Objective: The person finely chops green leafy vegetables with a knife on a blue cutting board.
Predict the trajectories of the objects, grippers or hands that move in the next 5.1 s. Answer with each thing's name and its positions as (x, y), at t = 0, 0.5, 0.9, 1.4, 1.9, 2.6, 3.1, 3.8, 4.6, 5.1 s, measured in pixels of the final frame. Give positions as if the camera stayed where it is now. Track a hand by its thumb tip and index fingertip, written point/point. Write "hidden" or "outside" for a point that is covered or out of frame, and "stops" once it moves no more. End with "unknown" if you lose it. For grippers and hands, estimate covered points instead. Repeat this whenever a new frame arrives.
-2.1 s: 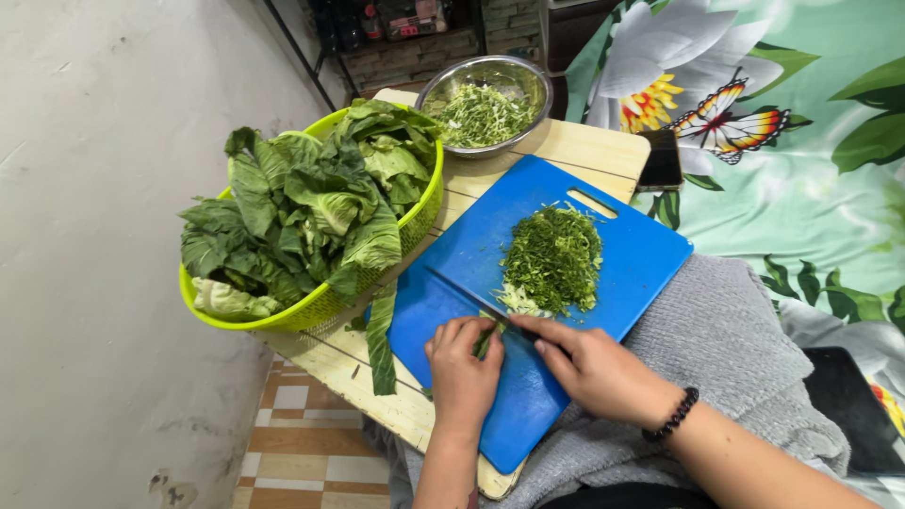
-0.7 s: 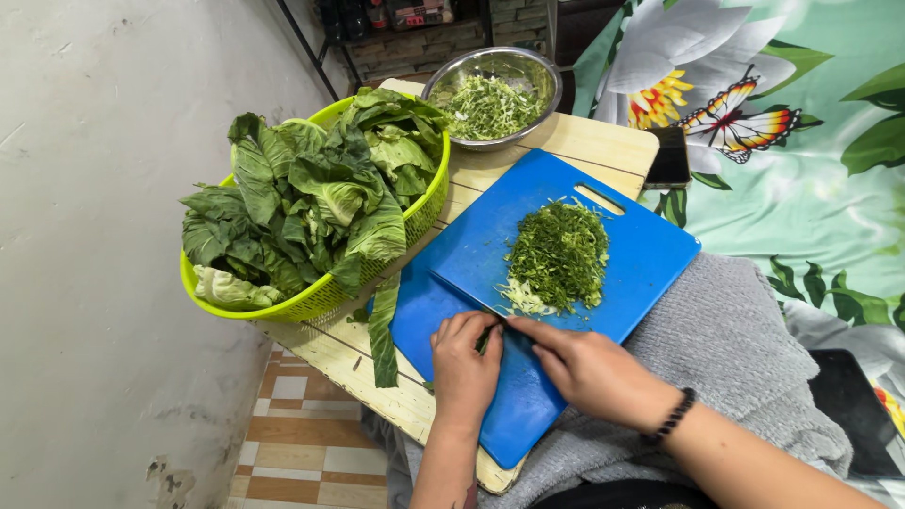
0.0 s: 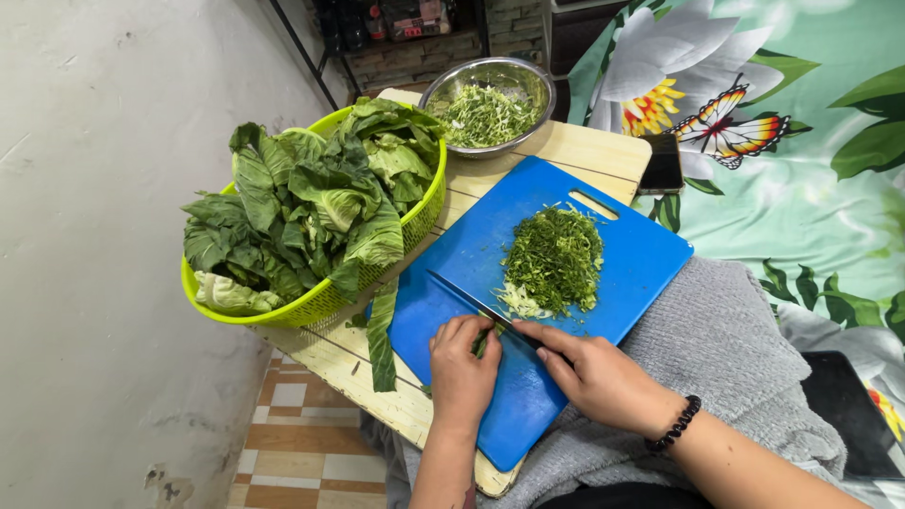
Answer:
black-handled kitchen knife: (489, 311) (471, 305) (486, 312) (482, 316) (485, 295) (469, 306) (494, 303) (487, 316) (489, 311) (470, 308)
right hand: (537, 358)/(514, 321) (513, 346)/(491, 315) (535, 352)/(506, 316) (533, 360)/(506, 325) (527, 336)/(510, 308) (509, 343)/(488, 310) (544, 347)/(519, 312) (541, 364)/(511, 323) (539, 355)/(513, 320) (522, 356)/(495, 319)

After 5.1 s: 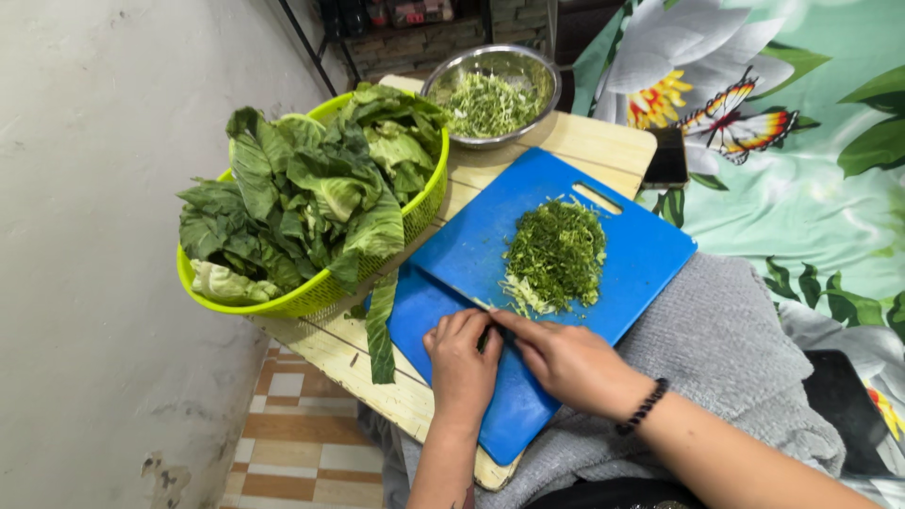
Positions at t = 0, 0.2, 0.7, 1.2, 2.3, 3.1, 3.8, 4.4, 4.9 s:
black-handled kitchen knife: (470, 300) (483, 288) (483, 304) (487, 284) (488, 312) (487, 306) (490, 290) (490, 315) (483, 294)
right hand: (520, 348)/(494, 311) (521, 325)/(500, 295) (531, 349)/(506, 311) (530, 331)/(509, 296) (535, 362)/(511, 323) (536, 355)/(511, 315) (530, 335)/(509, 299) (535, 358)/(519, 328) (530, 337)/(513, 310)

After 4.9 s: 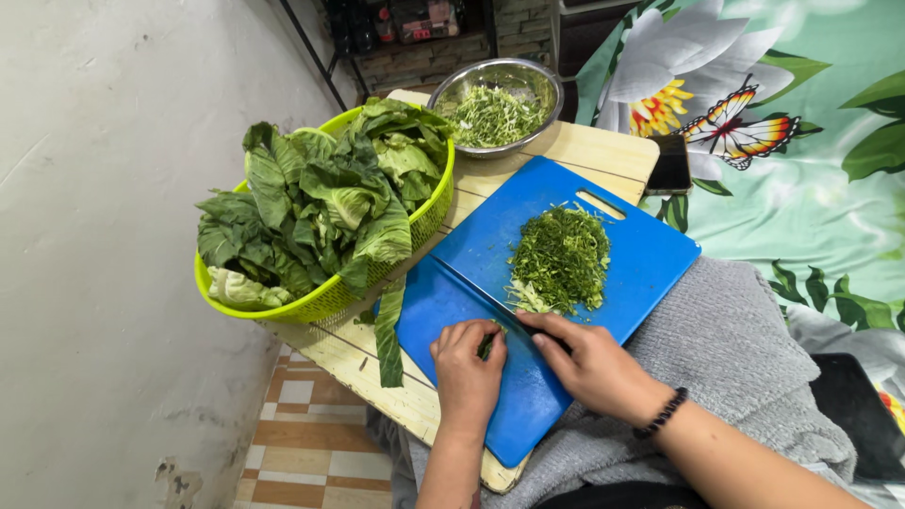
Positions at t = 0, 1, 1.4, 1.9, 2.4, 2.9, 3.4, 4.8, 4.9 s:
black-handled kitchen knife: (491, 300) (499, 303) (496, 320) (494, 321) (497, 318) (480, 308) (498, 315) (492, 323) (492, 324)
right hand: (537, 342)/(521, 316) (553, 350)/(529, 315) (545, 367)/(533, 337) (541, 367)/(525, 343) (550, 364)/(533, 337) (529, 345)/(513, 321) (547, 357)/(532, 331) (540, 364)/(525, 338) (541, 366)/(526, 341)

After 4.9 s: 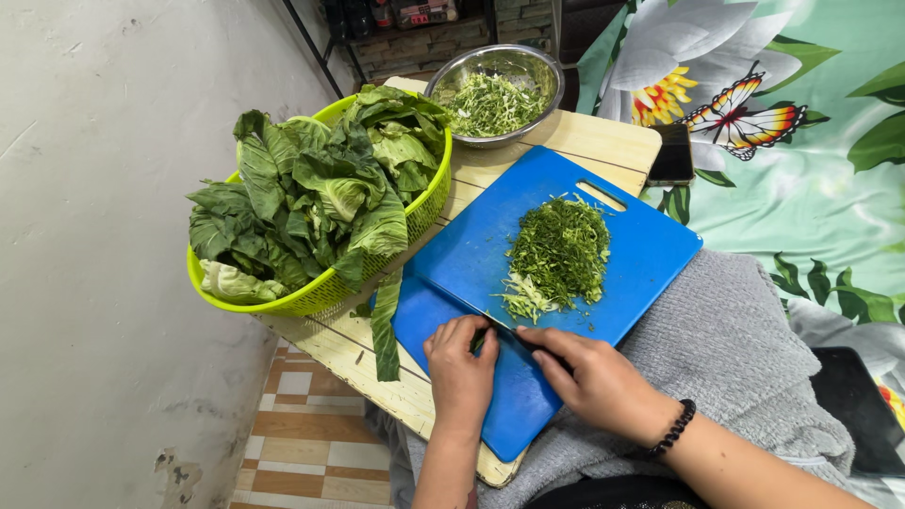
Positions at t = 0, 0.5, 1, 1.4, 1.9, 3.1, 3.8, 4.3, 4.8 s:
black-handled kitchen knife: (488, 317) (514, 281) (509, 278) (502, 299) (496, 304) (481, 291) (491, 309) (487, 291) (481, 304)
small rolled bunch of green leaves: (479, 339) (478, 334) (492, 322) (487, 327) (488, 327) (487, 330) stops
right hand: (537, 359)/(522, 334) (554, 324)/(544, 299) (559, 333)/(548, 301) (555, 349)/(540, 318) (543, 346)/(528, 318) (523, 326)/(508, 301) (544, 350)/(527, 324) (535, 330)/(520, 303) (532, 341)/(518, 316)

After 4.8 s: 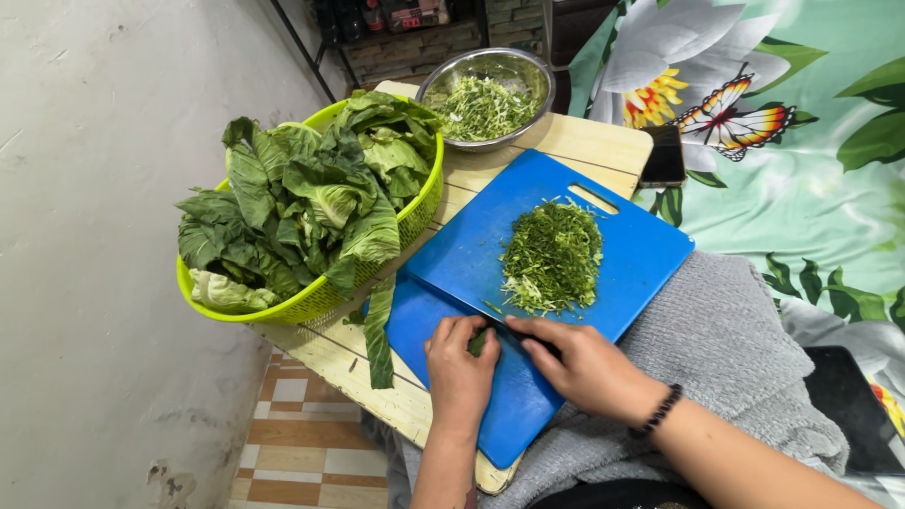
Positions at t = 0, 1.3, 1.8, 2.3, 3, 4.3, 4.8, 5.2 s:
right hand: (525, 347)/(511, 322) (543, 356)/(525, 326) (533, 353)/(517, 329) (538, 350)/(521, 325) (541, 347)/(524, 321) (538, 356)/(520, 331) (532, 346)/(515, 319) (514, 351)/(500, 326)

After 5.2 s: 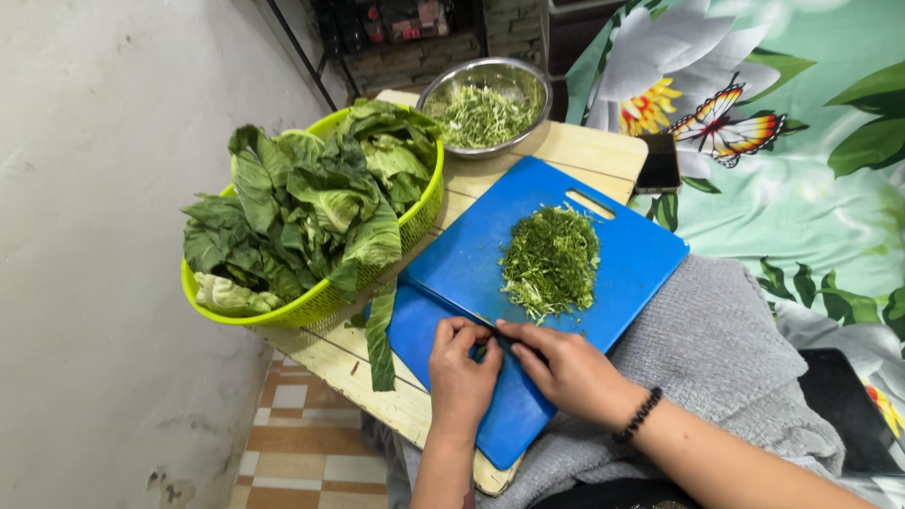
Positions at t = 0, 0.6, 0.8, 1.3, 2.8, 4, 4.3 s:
right hand: (515, 352)/(500, 327) (535, 356)/(518, 325) (534, 357)/(517, 331) (529, 356)/(514, 330) (523, 351)/(507, 327) (525, 353)/(509, 326) (507, 352)/(494, 326)

